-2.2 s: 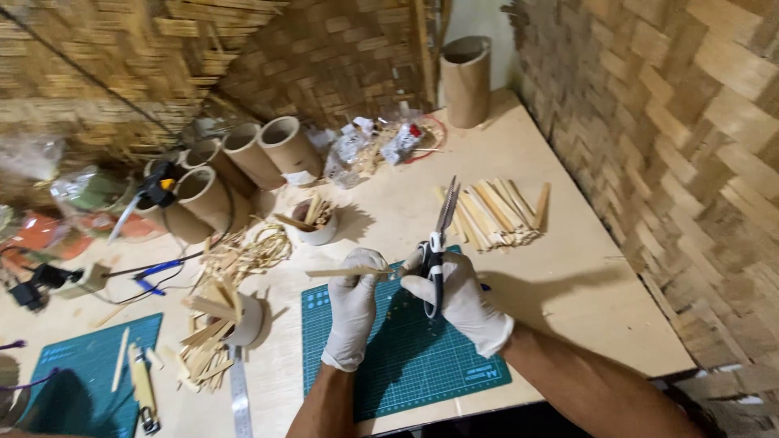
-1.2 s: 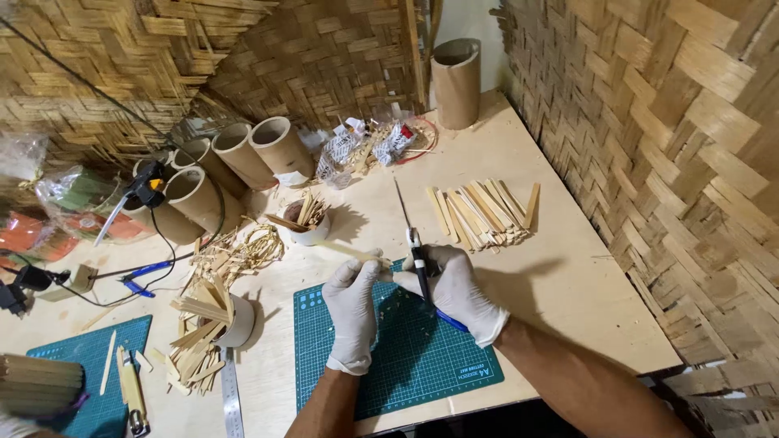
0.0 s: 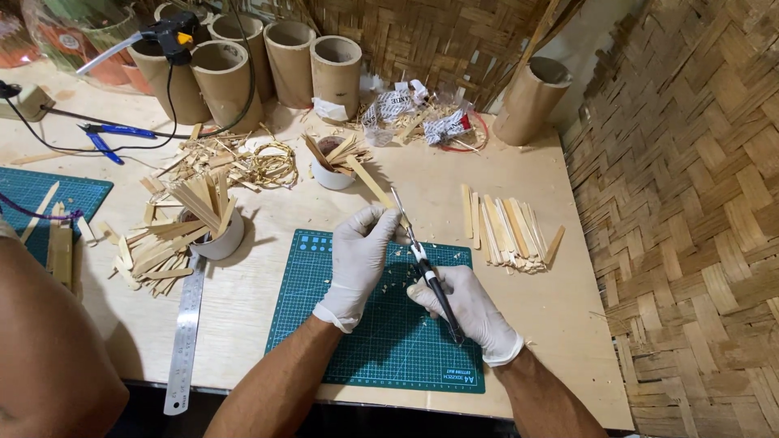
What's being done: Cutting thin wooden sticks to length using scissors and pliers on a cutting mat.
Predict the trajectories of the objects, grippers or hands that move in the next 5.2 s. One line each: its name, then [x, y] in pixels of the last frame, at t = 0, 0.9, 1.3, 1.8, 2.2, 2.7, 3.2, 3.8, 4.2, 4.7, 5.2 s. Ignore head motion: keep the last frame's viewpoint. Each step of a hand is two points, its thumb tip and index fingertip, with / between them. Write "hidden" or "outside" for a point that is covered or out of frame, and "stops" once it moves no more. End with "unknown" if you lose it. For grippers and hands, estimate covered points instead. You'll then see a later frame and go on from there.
black and white scissors: [420, 254] [424, 253] [423, 253] [423, 252] [426, 250] [438, 248] [435, 255] [429, 254] [427, 253] [428, 253] [499, 236]
flat wooden craft stick: [374, 186] [376, 190] [373, 192] [375, 190] [384, 187] [377, 175] [398, 184] [400, 185] [399, 183] [399, 179] [397, 198]
left hand: [400, 208]/[400, 223] [403, 217]/[404, 234] [402, 220]/[404, 232] [404, 218]/[405, 232] [417, 223]/[416, 226] [405, 215]/[404, 219] [415, 232]/[418, 234] [417, 225]/[413, 231] [416, 225]/[413, 230] [413, 228]/[414, 228] [426, 236]/[423, 236]
right hand: [407, 288]/[416, 299] [406, 284]/[421, 296] [408, 284]/[428, 299] [406, 283]/[428, 296] [406, 279]/[428, 295] [425, 278]/[433, 297] [424, 299]/[443, 309] [420, 289]/[448, 307] [418, 290]/[449, 310] [414, 288]/[420, 295] [437, 252]/[453, 244]

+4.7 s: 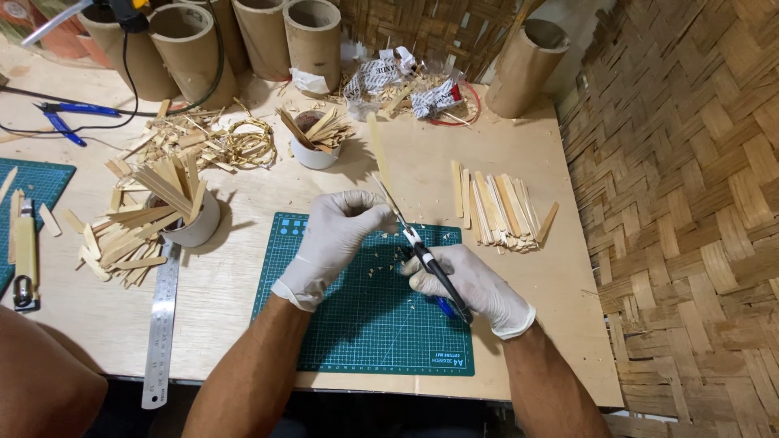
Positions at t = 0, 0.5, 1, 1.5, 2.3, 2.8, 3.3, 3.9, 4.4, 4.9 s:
black and white scissors: [414, 238] [488, 219] [480, 230] [490, 221] [488, 214] [509, 209] [517, 197] [457, 210] [451, 203] [447, 211]
flat wooden craft stick: [381, 159] [381, 180] [405, 199] [416, 220] [380, 222] [405, 218] [416, 206] [344, 181] [295, 104] [136, 173]
left hand: [398, 211]/[399, 212] [412, 220]/[409, 220] [426, 230]/[423, 227] [429, 228]/[432, 227] [421, 228]/[420, 231] [403, 214]/[388, 168] [416, 225]/[408, 215] [350, 172]/[349, 168] [302, 117]/[297, 109] [145, 179]/[141, 171]
right hand: [400, 276]/[407, 282] [423, 236]/[440, 228] [417, 238]/[438, 235] [424, 230]/[445, 233] [429, 228]/[442, 220] [451, 221]/[461, 218] [457, 213]/[462, 213] [416, 239]/[423, 232] [416, 227]/[425, 224] [415, 229]/[425, 225]

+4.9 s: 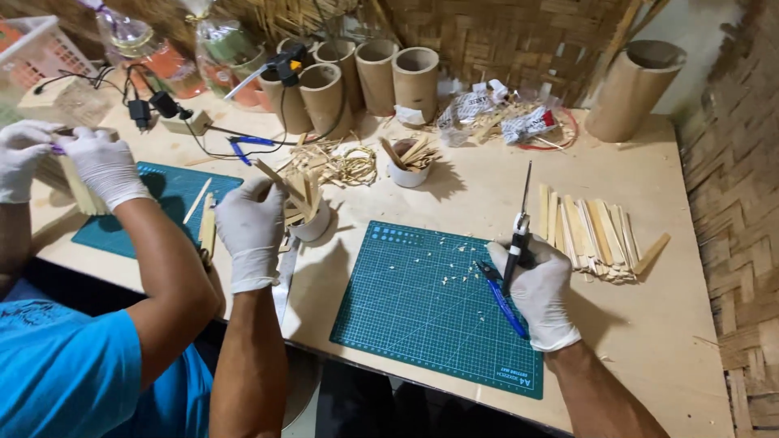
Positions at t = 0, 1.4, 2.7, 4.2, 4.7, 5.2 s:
black and white scissors: [520, 226] [654, 211] [508, 210] [475, 244] stops
flat wooden craft stick: hidden hidden [448, 192] [425, 180] stops
left hand: [284, 186]/[282, 181] [450, 210]/[454, 201] [468, 212]/[464, 220] [454, 202]/[456, 218] [458, 208]/[457, 223] [458, 207]/[457, 222]
right hand: [486, 240]/[498, 238] [633, 238]/[636, 243] [476, 236]/[479, 251] [459, 276]/[474, 291] [461, 275]/[476, 290] [462, 278]/[481, 293]

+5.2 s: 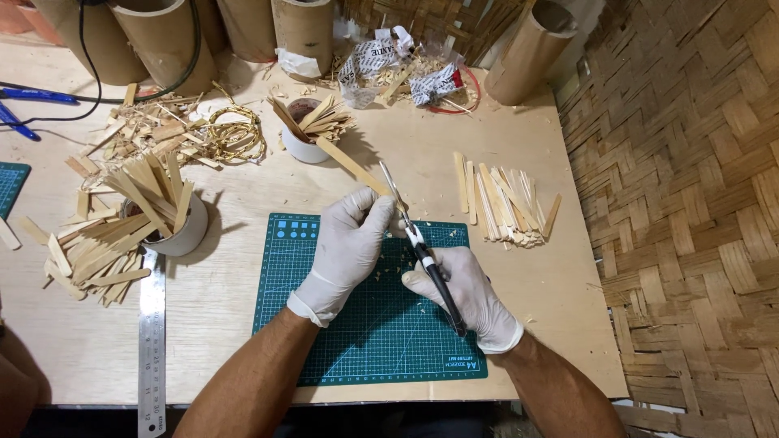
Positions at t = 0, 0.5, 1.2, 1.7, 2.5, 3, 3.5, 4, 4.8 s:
black and white scissors: [415, 236] [415, 236] [413, 242] [408, 247] [407, 249] [409, 246] [393, 264] [395, 267] [402, 269]
flat wooden craft stick: [354, 168] [356, 169] [355, 172] [363, 165] [382, 147] [366, 152] [346, 177] [367, 173] [365, 172]
left hand: [395, 195]/[397, 215] [394, 197]/[397, 217] [396, 210]/[394, 197] [384, 198]/[391, 191] [386, 195]/[396, 182] [365, 182]/[383, 176] [378, 204]/[368, 214] [386, 208]/[364, 225] [391, 213]/[368, 221]
right hand: [403, 275]/[425, 287] [400, 277]/[426, 291] [402, 281]/[416, 302] [405, 289]/[396, 299] [398, 290]/[407, 312] [395, 284]/[420, 316] [422, 295]/[397, 324] [391, 313]/[404, 324] [397, 316]/[408, 325]

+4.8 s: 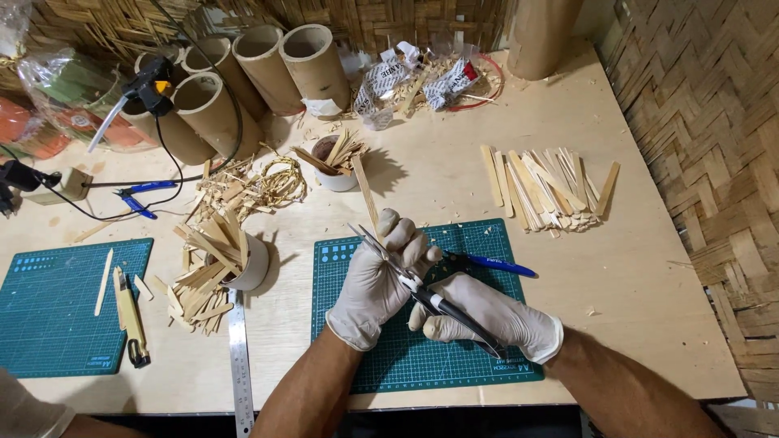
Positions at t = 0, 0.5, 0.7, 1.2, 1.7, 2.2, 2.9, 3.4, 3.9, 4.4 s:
flat wooden craft stick: [366, 197] [364, 199] [363, 197] [357, 196] [368, 197] [373, 198] [364, 200] [370, 197] [373, 198] [324, 199]
left hand: [397, 229]/[380, 240] [393, 227]/[379, 245] [394, 227]/[378, 243] [394, 228]/[381, 244] [401, 227]/[386, 245] [398, 230]/[385, 250] [391, 227]/[385, 251] [397, 222]/[391, 250] [397, 227]/[387, 251] [352, 207]/[354, 219]
right hand: [408, 327]/[428, 334] [412, 321]/[434, 333] [414, 318]/[430, 330] [417, 308]/[438, 321] [418, 308]/[431, 316] [413, 311]/[430, 318] [407, 332]/[434, 334] [411, 323]/[441, 325] [414, 326]/[452, 332] [440, 344]/[432, 347]

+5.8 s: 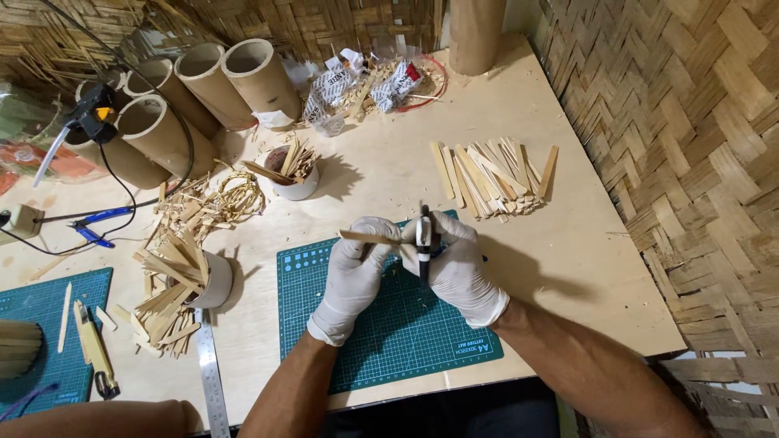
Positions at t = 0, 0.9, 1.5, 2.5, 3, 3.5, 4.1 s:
black and white scissors: [424, 234] [387, 233] [381, 240] [381, 237] [385, 238] [392, 236] [384, 240]
flat wooden craft stick: [371, 238] [316, 204] [307, 204] [302, 201] [311, 204] [306, 210] [302, 212]
left hand: [394, 240]/[398, 245] [350, 216]/[342, 209] [342, 213]/[337, 220] [351, 210]/[349, 219] [357, 217]/[359, 228] [356, 220]/[360, 232] [352, 222]/[359, 234]
right hand: [390, 257]/[399, 238] [380, 274]/[390, 273] [375, 281]/[382, 281] [373, 274]/[389, 279] [383, 277]/[398, 285] [390, 275]/[409, 280] [378, 283]/[411, 285]

